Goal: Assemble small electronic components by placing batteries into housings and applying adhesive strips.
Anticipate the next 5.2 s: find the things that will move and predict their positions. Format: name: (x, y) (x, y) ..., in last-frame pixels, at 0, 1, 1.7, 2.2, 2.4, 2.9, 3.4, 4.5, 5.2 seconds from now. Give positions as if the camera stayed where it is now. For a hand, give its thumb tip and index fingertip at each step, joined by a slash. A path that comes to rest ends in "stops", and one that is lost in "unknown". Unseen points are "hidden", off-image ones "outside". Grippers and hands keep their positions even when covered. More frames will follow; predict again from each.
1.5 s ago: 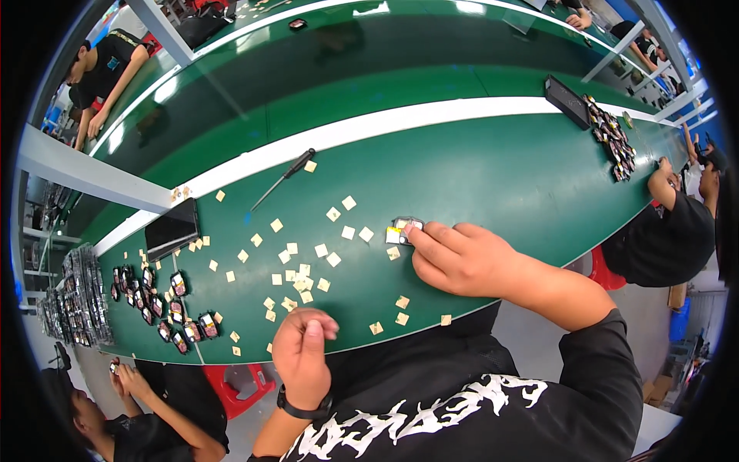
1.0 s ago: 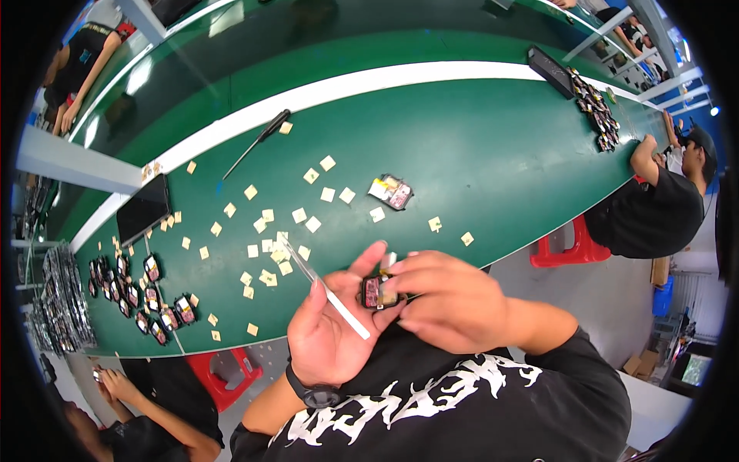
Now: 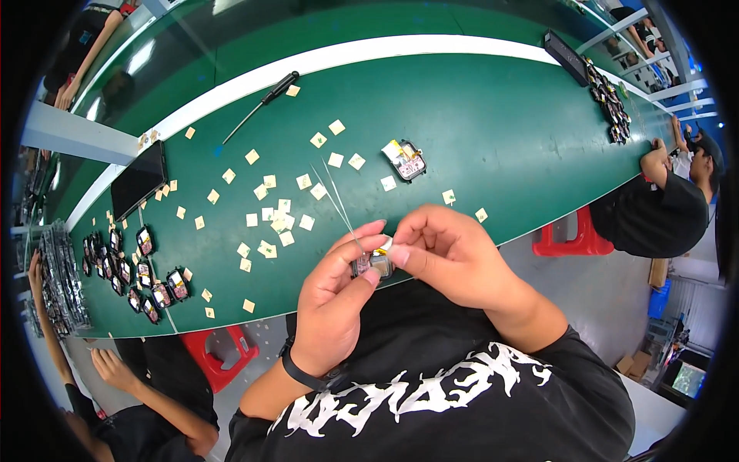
metal tweezers: (338, 208) (381, 263) (371, 261) (404, 251) (381, 230) (384, 247) (385, 253) hidden (371, 237)
black housing with battery and red board: (373, 261) (340, 251) (334, 250) (332, 250) (331, 255) (325, 259) (325, 261) (332, 263) (334, 273)
tan adhesive backing square: hidden (350, 254) (345, 253) (353, 224) (356, 213) (356, 223) (361, 233) (361, 205) (342, 226)
left hand: (375, 276)/(383, 237) (343, 264)/(332, 223) (338, 261)/(317, 217) (333, 257)/(328, 220) (337, 256)/(329, 228) (332, 260)/(321, 240) (336, 262)/(320, 247) (342, 282)/(334, 243) (343, 283)/(349, 259)
right hand: (397, 256)/(395, 246) (397, 283)/(401, 272) (377, 279)/(390, 276) (381, 266)/(390, 242) (355, 246)/(363, 229) (359, 262)/(359, 249) (359, 267)/(363, 262) (351, 263)/(358, 258) (355, 269)/(359, 266)

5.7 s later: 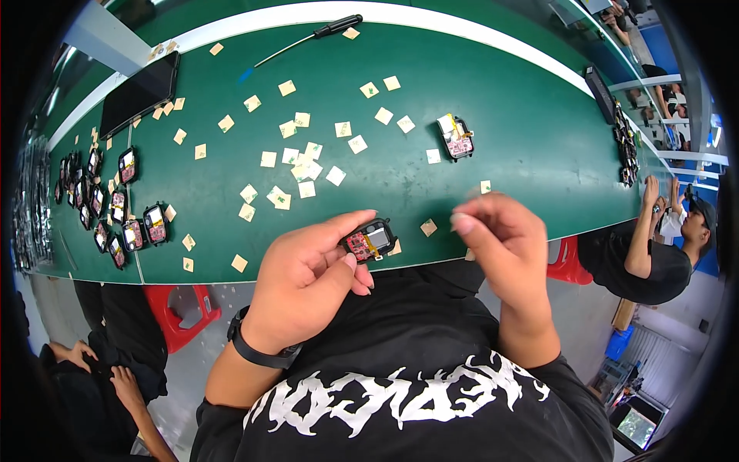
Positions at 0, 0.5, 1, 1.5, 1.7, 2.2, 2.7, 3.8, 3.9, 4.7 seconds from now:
metal tweezers: (452, 220) (493, 229) (481, 254) (503, 278) (531, 258) hidden hidden (448, 245) (445, 244) (392, 216)
black housing with battery and red board: (368, 240) (367, 249) (168, 215) (163, 195) (173, 183) (167, 184) stops
black housing with battery and red board: (456, 137) (456, 137) (456, 137) (456, 137) (456, 137) (452, 144) (441, 174) (355, 202) stops
tan adhesive backing square: (425, 225) (469, 255) (466, 257) (492, 283) (524, 250) (578, 180) (605, 134) (395, 243) (389, 245) hidden
left hand: (352, 259)/(369, 218) (351, 266)/(370, 223) (165, 224)/(161, 200) (149, 198)/(137, 176) (182, 192)/(167, 159) (445, 162)/(454, 112) (430, 187)/(451, 152) (358, 208)/(355, 156) (357, 210)/(354, 156) (354, 208)/(362, 173)
right hand: (458, 222)/(459, 219) (479, 217)/(495, 189) (470, 249)/(490, 212) (490, 256)/(496, 252) (511, 252)/(522, 246) (618, 136)/(616, 139) (595, 142)/(590, 149) (429, 245)/(474, 261) (423, 245)/(468, 260) (389, 226)/(406, 221)

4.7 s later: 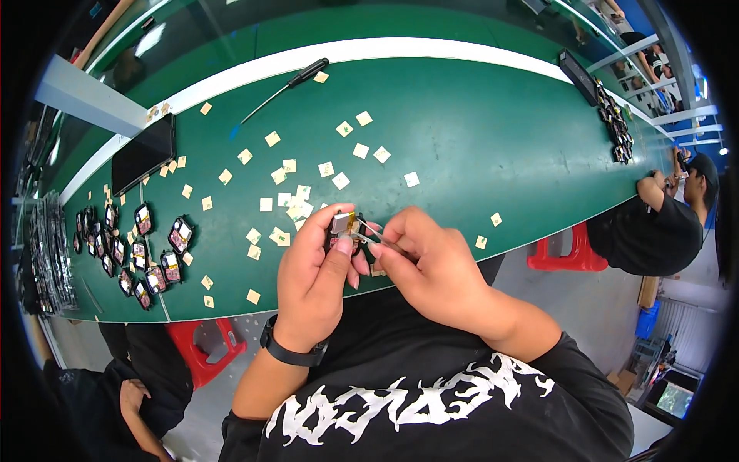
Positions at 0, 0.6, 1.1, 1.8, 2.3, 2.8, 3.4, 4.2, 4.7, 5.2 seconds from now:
metal tweezers: (381, 240) (403, 224) (391, 224) (387, 212) (395, 203) (402, 210) (425, 252) (390, 267) (390, 271) (387, 274)
black housing with battery and red board: (348, 230) (356, 239) (354, 238) (354, 246) (354, 234) (360, 244) (370, 251) (376, 258) stops
tan adhesive backing square: (354, 228) hidden hidden (366, 192) (371, 189) (376, 194) (405, 266) hidden hidden hidden
left hand: (344, 238)/(348, 205) (351, 247)/(348, 209) (353, 252)/(350, 223) (360, 257)/(355, 226) (358, 247)/(365, 228) (353, 260)/(365, 220) (348, 264)/(368, 219) (358, 250)/(372, 229) (355, 257)/(377, 232) (356, 256)/(379, 234)
right hand: (379, 250)/(394, 243) (378, 235)/(380, 223) (367, 241)/(370, 242) (363, 243)/(374, 237) (364, 230)/(373, 230) (377, 233)/(376, 230) (431, 261)/(440, 240) (421, 261)/(411, 249) (425, 265)/(415, 253) (419, 268)/(410, 257)

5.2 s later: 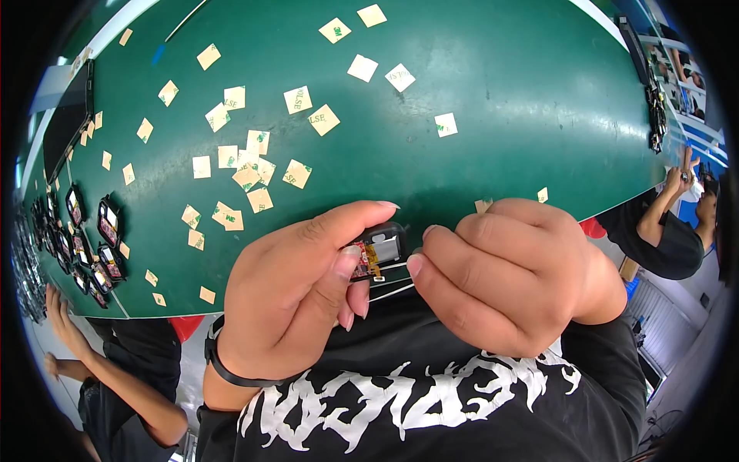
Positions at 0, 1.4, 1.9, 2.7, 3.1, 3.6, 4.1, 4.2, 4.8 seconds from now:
metal tweezers: (396, 276) (413, 277) (404, 269) (496, 205) (512, 210) (546, 181) (550, 186) (558, 188) (445, 212)
black housing with battery and red board: (376, 252) (373, 240) (385, 244) (54, 301) hidden hidden hidden hidden hidden
left hand: (349, 248)/(387, 212) (343, 257)/(370, 194) (340, 260)/(383, 198) (80, 275)/(72, 268) (69, 209)/(63, 210) unknown
right hand: (441, 265)/(435, 260) (459, 267)/(464, 260) (448, 260)/(448, 257) (494, 208)/(500, 200) (507, 213)/(516, 206) (537, 185)/(539, 184) (543, 180)/(540, 181) (544, 186)/(542, 184) (472, 318)/(463, 282)

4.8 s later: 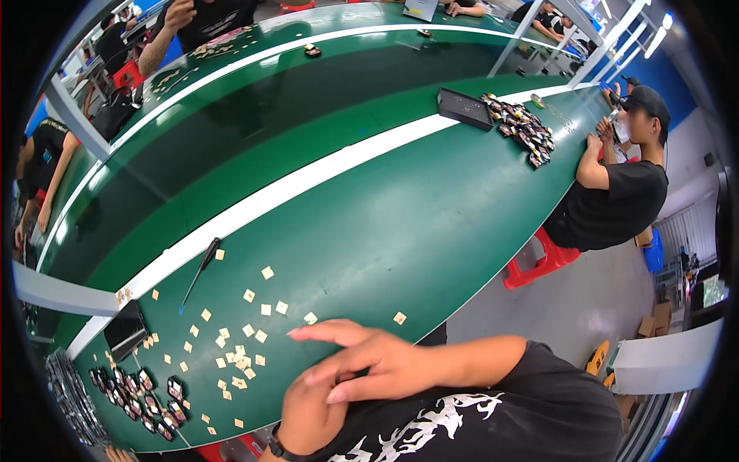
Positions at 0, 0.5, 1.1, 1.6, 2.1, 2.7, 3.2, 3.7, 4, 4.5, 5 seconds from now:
metal tweezers: (335, 356) (268, 393) (258, 402) (257, 359) (278, 363) (301, 367) (343, 345) (307, 367) (302, 371) (303, 336) (301, 344)
black housing with battery and red board: hidden (519, 135) (519, 141) (292, 372) (276, 370) (285, 370) (282, 371) (280, 377) (285, 369) (286, 376) (280, 373)
tan adhesive backing square: hidden hidden hidden hidden hidden hidden (318, 338) (288, 374) (283, 377) (279, 328) (279, 338)
left hand: (347, 396)/(341, 382) (263, 394)/(259, 391) (264, 393)/(257, 389) (268, 369)/(297, 363) (291, 379)/(256, 343) (294, 377)/(266, 344) (283, 377)/(276, 343) (289, 378)/(278, 348) (291, 378)/(282, 348) (290, 384)/(279, 347) (285, 380)/(276, 346)
right hand: (337, 400)/(311, 384) (517, 143)/(521, 135) (514, 151)/(517, 149) (335, 381)/(314, 371) (315, 371)/(313, 362) (328, 370)/(325, 370) (329, 363)/(321, 343) (310, 376)/(293, 367) (301, 375)/(290, 369) (291, 369)/(303, 352) (287, 362)/(289, 351)

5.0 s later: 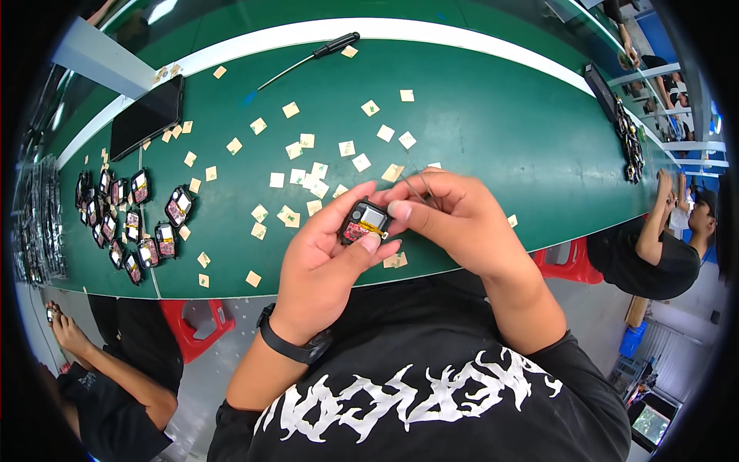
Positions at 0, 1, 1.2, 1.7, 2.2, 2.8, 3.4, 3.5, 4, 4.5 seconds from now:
metal tweezers: (420, 193) (386, 311) (377, 338) (317, 326) (294, 367) (398, 346) (421, 313) (427, 315) (426, 324) (416, 335)
black housing with battery and red board: (365, 223) (339, 272) (324, 280) (286, 276) (246, 305) (298, 302) (384, 297) (389, 299) (400, 308) (386, 314)
tan adhesive backing square: (393, 173) (405, 288) (351, 344) (292, 328) (273, 378) hidden hidden hidden hidden hidden
left hand: (371, 234)/(373, 185) (340, 288)/(356, 244) (321, 295)/(339, 247) (276, 288)/(298, 250) (219, 318)/(259, 257) (284, 326)/(308, 255) (336, 316)/(375, 252) (343, 320)/(382, 255) (353, 329)/(397, 264) (356, 333)/(391, 274)
right hand: (391, 209)/(390, 198) (389, 281)/(381, 261) (369, 302)/(346, 283) (333, 295)/(291, 273) (294, 312)/(259, 307) (361, 365)/(410, 287) (452, 296)/(462, 292) (461, 299)/(463, 295) (456, 310)/(453, 299) (451, 317)/(448, 315)

